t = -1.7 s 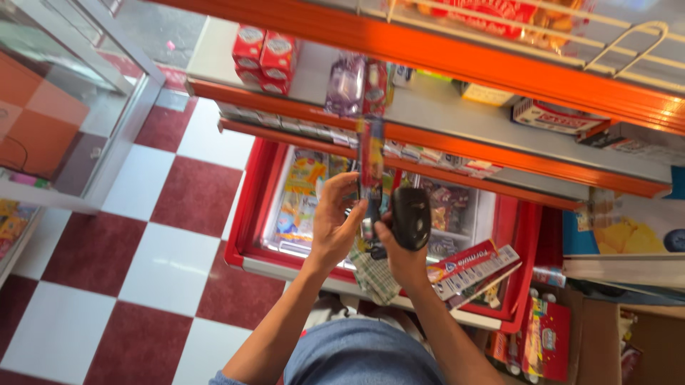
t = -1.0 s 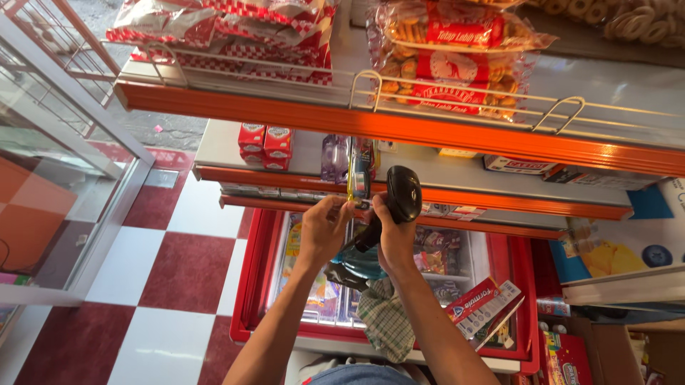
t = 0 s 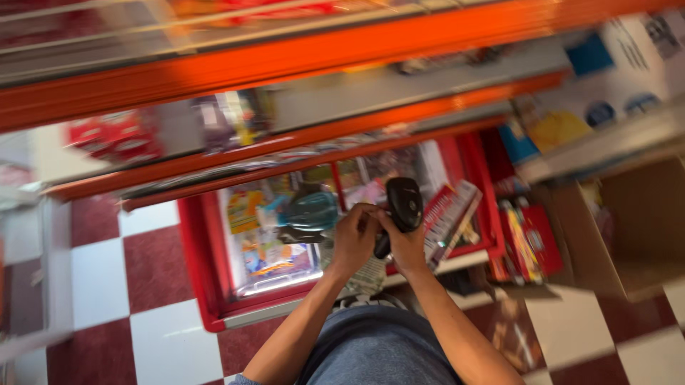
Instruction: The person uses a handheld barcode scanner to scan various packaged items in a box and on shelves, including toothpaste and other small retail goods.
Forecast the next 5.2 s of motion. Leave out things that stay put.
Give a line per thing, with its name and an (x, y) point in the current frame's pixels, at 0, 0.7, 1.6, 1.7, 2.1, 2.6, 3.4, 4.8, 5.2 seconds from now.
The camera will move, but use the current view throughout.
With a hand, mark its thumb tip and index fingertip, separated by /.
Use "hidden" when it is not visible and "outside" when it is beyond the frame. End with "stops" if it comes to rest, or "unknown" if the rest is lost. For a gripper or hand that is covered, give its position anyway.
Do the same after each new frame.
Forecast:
black handheld barcode scanner: (402, 204) (466, 249) (437, 212) (424, 212) (393, 206) (357, 236) (348, 243) (317, 142) (442, 219)
red and yellow Formula toothbrush pack: (437, 212) (439, 225) (397, 262) (385, 267) (359, 268) (329, 248) (289, 229) (252, 119) (252, 119)
left hand: (375, 214)/(377, 210) (423, 250)/(422, 227) (399, 266)/(398, 260) (394, 259)/(392, 251) (372, 257)/(369, 255) (337, 238)/(335, 234) (290, 211)/(285, 203) (228, 131)/(217, 125) (410, 226)/(410, 222)
right hand: (381, 215)/(384, 205) (450, 252)/(450, 248) (407, 229)/(413, 215) (395, 229)/(401, 217) (368, 227)/(371, 214) (340, 257)/(339, 251) (332, 272)/(334, 251) (297, 170)/(294, 151) (420, 231)/(423, 228)

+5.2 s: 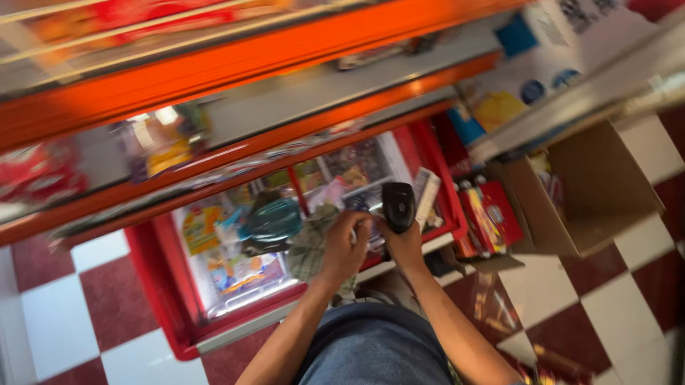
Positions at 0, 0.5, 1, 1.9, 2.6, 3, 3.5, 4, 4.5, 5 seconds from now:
black handheld barcode scanner: (398, 206) (442, 228) (442, 214) (426, 195) (389, 214) (379, 207) (365, 203) (338, 223) (316, 215) (266, 159)
pair of white toothbrush packs: (425, 197) (417, 212) (398, 216) (385, 208) (368, 191) (351, 211) (344, 227) (303, 246) (256, 219) (220, 150)
left hand: (364, 220)/(365, 215) (417, 239)/(414, 218) (413, 226)/(407, 213) (402, 218)/(398, 217) (384, 221)/(388, 226) (368, 220)/(370, 220) (341, 227)/(334, 214) (275, 242)/(297, 229) (210, 229)/(230, 198) (223, 223)/(213, 213)
right hand: (378, 221)/(381, 218) (423, 235)/(428, 230) (420, 226)/(421, 221) (411, 213)/(412, 214) (382, 237)/(376, 231) (369, 231)/(368, 227) (354, 225)/(356, 215) (330, 253)/(328, 244) (301, 252)/(300, 233) (240, 192)/(247, 174)

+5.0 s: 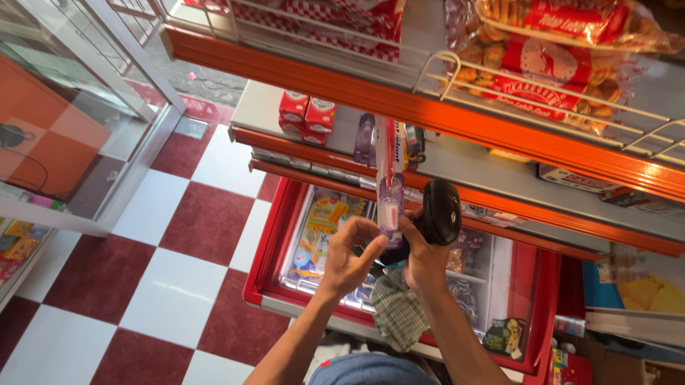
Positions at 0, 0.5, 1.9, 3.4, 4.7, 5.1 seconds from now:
black handheld barcode scanner: (440, 212) (404, 175) (507, 361) outside stops
pair of white toothbrush packs: (390, 180) (366, 143) hidden hidden hidden hidden
left hand: (385, 236)/(377, 223) (355, 171)/(353, 171) (483, 363)/(476, 362) outside outside outside
right hand: (403, 221)/(417, 213) (372, 184)/(387, 166) (488, 355)/(489, 347) outside outside outside

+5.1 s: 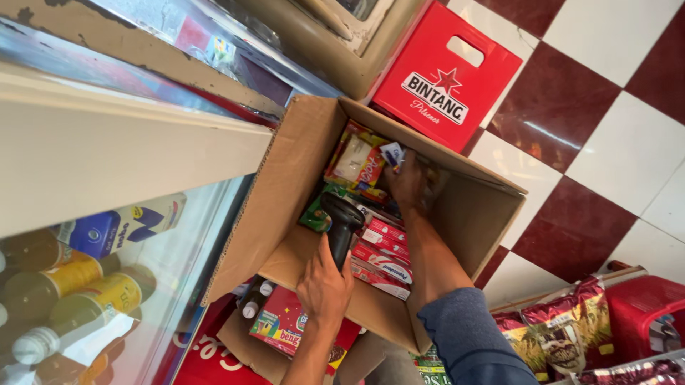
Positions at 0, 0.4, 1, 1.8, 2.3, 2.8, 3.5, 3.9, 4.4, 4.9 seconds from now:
black handheld barcode scanner: (341, 216) (338, 210) (337, 206) (352, 194) (295, 277) (115, 336) (51, 351) (167, 280) (184, 249) outside
bundle of assorted toothbrush packs: (409, 171) (378, 186) (381, 183) (433, 230) (344, 294) (166, 282) (34, 304) stops
white and purple Pepsodent toothbrush pack: hidden hidden hidden hidden hidden hidden (130, 300) (119, 277) (158, 296) outside
left hand: (348, 252)/(322, 232) (346, 245)/(321, 226) (346, 241)/(320, 223) (358, 236)/(347, 219) (298, 321)/(280, 296) (164, 358)/(135, 353) (106, 378)/(85, 361) (190, 349)/(142, 332) (173, 287)/(132, 273) outside
right hand: (389, 167)/(409, 144) (366, 196)/(365, 169) (368, 183)/(366, 161) (441, 186)/(455, 166) (351, 238)/(350, 223) (136, 245)/(138, 213) (99, 286)/(92, 267) (166, 305)/(157, 284) (170, 280)/(171, 266) outside

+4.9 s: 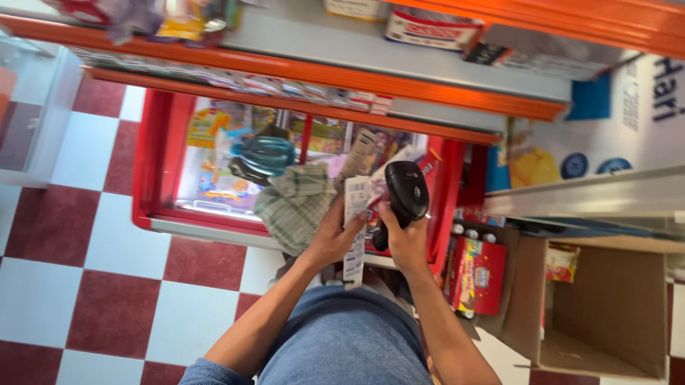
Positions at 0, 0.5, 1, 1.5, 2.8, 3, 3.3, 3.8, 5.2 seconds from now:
black handheld barcode scanner: (406, 191) (286, 191) (264, 182) (264, 162) (193, 40) (236, 88) (335, 177) (396, 216) (284, 177)
white and purple Pepsodent toothbrush pack: (354, 230) (268, 186) (222, 180) (164, 112) (123, 3) (135, 5) stops
green and yellow toothbrush pack: (359, 155) (359, 155) (359, 155) (359, 155) (359, 155) (359, 155) (359, 158) (361, 163) (269, 150)
left hand: (366, 219)/(365, 197) (283, 184)/(283, 162) (224, 165)/(250, 154) (185, 100)/(178, 100) (149, 32)/(140, 31) (162, 64)/(164, 65) (290, 174)/(294, 172) (356, 212)/(363, 195) (273, 166)/(284, 150)
right hand: (381, 205)/(388, 191) (266, 213)/(273, 214) (236, 202)/(250, 186) (233, 182)/(245, 165) (166, 62)/(174, 37) (207, 99)/(223, 74) (308, 184)/(319, 171) (374, 217)/(379, 213) (258, 194)/(269, 197)

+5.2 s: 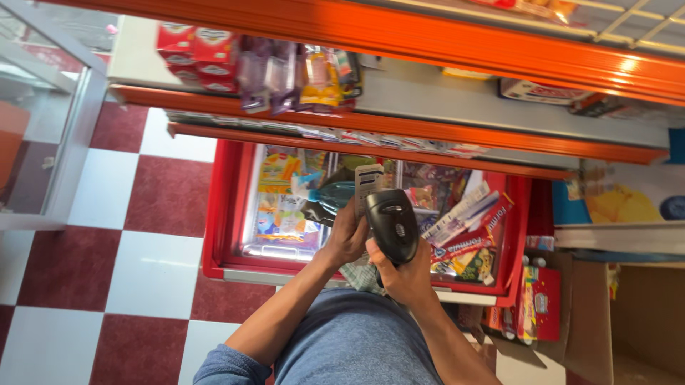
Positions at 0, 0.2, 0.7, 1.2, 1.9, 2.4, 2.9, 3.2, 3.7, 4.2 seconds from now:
black handheld barcode scanner: (392, 226) (366, 224) (363, 223) (371, 203) (357, 108) (372, 132) (463, 253) (495, 273) (525, 273) (532, 234)
green and yellow toothbrush pack: (366, 198) (350, 187) (338, 189) (305, 150) (302, 79) (312, 82) stops
white-backed toothbrush pack: (457, 213) (457, 213) (457, 213) (457, 213) (457, 213) (457, 213) (457, 213) (457, 213) (458, 216) (453, 227)
left hand: (370, 212)/(377, 195) (361, 216)/(365, 196) (341, 213)/(347, 187) (317, 162)/(310, 138) (302, 125)/(310, 133) (308, 114)/(318, 129) (411, 260)/(409, 258) (434, 263)/(432, 260) (439, 241)/(442, 219) (446, 255)/(445, 248)
right hand: (369, 245)/(374, 246) (345, 245)/(355, 240) (339, 242)/(350, 236) (340, 219)/(347, 206) (323, 126)/(328, 115) (341, 146)/(348, 126) (439, 257)/(441, 252) (472, 277)/(472, 272) (504, 279)/(504, 274) (506, 247)/(507, 239)

